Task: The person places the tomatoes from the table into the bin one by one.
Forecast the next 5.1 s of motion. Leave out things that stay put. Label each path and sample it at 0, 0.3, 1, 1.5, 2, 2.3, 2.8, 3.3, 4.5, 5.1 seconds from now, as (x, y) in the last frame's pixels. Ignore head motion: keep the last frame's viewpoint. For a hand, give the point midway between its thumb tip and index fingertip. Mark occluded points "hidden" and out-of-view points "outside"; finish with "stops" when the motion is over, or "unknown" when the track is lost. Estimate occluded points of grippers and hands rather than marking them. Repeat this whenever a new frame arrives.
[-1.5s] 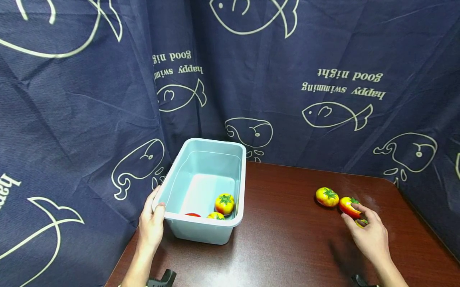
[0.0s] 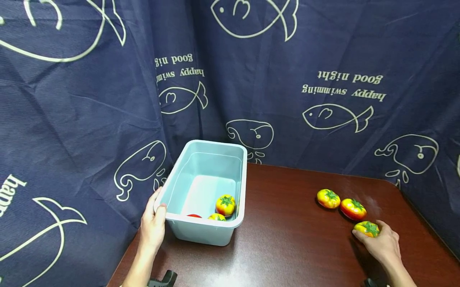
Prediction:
red and yellow tomato: (367, 230) (365, 229) (351, 204) (311, 184) (286, 173) (267, 166) (231, 171) (216, 180) (200, 198) (200, 198)
right hand: (372, 227) (370, 225) (354, 200) (314, 180) (288, 168) (269, 162) (231, 168) (216, 177) (203, 191) (232, 177)

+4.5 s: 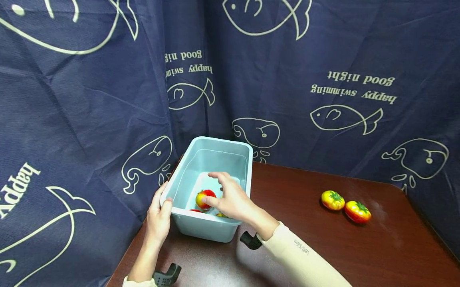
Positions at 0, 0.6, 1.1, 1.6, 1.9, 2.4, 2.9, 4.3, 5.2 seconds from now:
red and yellow tomato: (358, 211) (358, 211) (358, 211) (358, 211) (358, 211) (358, 211) (356, 208) (362, 210) (321, 179)
right hand: (209, 187) (238, 174) (263, 168) (289, 178) (302, 187) (337, 192) (358, 202) (365, 211) (324, 176)

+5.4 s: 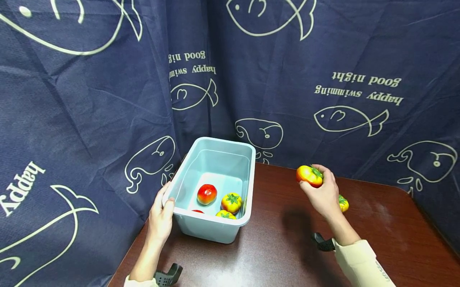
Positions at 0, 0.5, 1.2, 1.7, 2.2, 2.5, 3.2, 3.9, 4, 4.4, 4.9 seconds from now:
red and yellow tomato: (310, 176) (279, 169) (245, 171) (234, 174) (233, 167) (233, 162) (230, 156) (205, 177) stops
right hand: (313, 173) (283, 166) (249, 169) (237, 174) (236, 167) (236, 161) (234, 155) (270, 157) (281, 158) (317, 166) (338, 185)

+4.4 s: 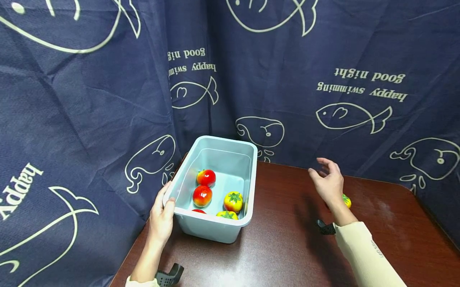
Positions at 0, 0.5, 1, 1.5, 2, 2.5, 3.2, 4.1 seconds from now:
yellow tomato with green top: (346, 202) (346, 202) (337, 197) (337, 198) (332, 190) (312, 176) (278, 168) (248, 167)
right hand: (319, 164) (340, 183) (343, 195) (343, 198) (337, 189) (316, 174) (281, 165) (250, 164)

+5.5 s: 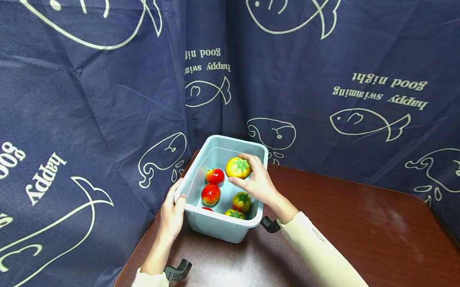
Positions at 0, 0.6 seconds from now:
yellow tomato with green top: (238, 168) (224, 206)

